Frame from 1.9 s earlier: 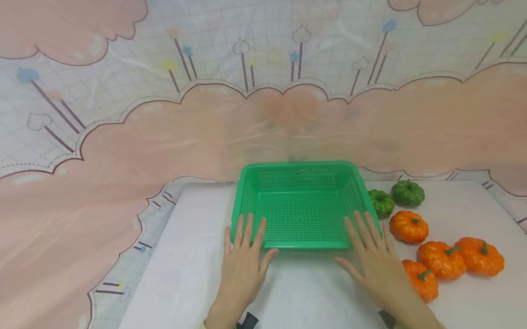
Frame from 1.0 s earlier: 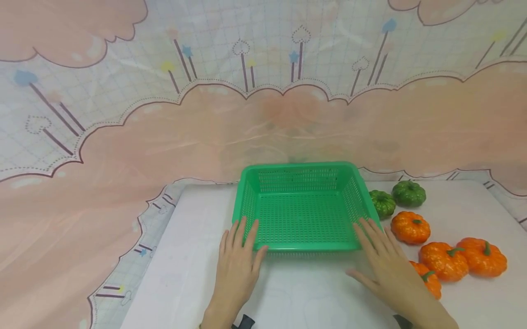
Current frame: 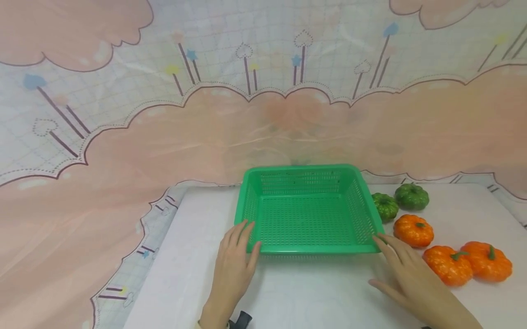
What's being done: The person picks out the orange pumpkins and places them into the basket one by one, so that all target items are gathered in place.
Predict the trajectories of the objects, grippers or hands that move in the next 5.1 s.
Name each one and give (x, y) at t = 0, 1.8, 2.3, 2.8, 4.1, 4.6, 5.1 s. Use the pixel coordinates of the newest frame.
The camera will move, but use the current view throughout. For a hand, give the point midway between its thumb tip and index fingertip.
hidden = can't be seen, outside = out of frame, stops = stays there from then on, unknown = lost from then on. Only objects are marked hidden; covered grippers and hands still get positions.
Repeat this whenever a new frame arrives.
left hand: (252, 232) (240, 221) (238, 220) stops

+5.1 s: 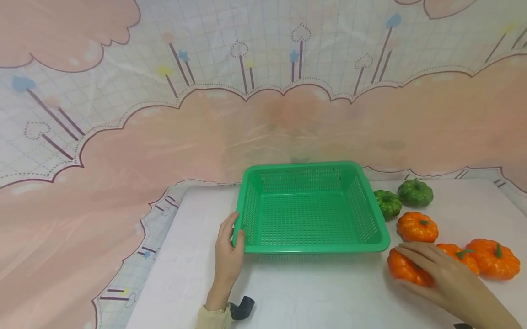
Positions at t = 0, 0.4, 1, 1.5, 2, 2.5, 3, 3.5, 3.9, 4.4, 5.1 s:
small orange pumpkin: hidden (410, 263) (411, 257) (404, 249) (397, 243) (384, 237) (373, 229) (361, 225) (355, 222) (345, 219) (338, 211)

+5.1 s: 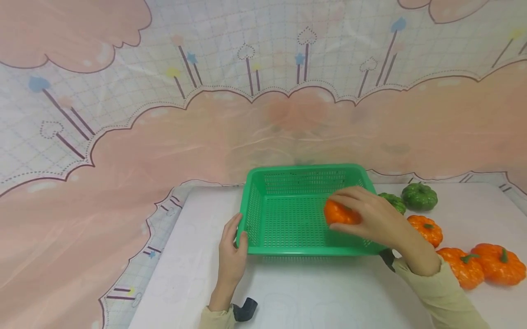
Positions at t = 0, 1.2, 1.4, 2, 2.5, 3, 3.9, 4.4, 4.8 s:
small orange pumpkin: (343, 212) (319, 202) (316, 202) (310, 199) (305, 198) (301, 198) (296, 197) stops
right hand: (324, 215) (302, 206) (299, 205) (293, 203) (289, 201) (286, 199) (281, 197) stops

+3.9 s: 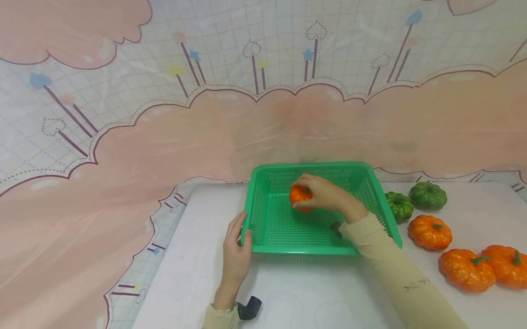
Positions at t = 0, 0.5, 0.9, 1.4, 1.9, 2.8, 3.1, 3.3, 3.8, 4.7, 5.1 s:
right hand: (287, 198) (286, 198) (287, 198) (286, 198) (286, 198) (286, 195) (286, 195) (287, 195) (293, 195) (307, 198) (316, 197)

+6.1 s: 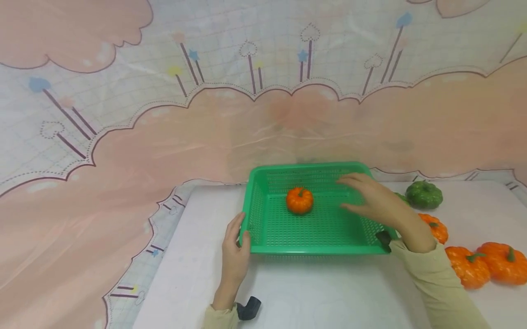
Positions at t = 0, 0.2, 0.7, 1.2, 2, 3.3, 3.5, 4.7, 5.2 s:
right hand: (333, 194) (337, 194) (347, 196) (359, 198) (376, 203) (397, 210) (401, 214) unknown

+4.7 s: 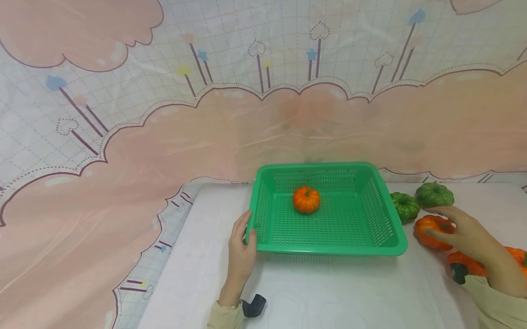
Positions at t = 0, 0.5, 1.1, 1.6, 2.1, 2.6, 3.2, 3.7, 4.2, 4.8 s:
small orange pumpkin: (434, 232) (433, 232) (433, 232) (432, 231) (431, 222) (427, 216) (419, 208) (414, 203) (413, 199) (401, 194)

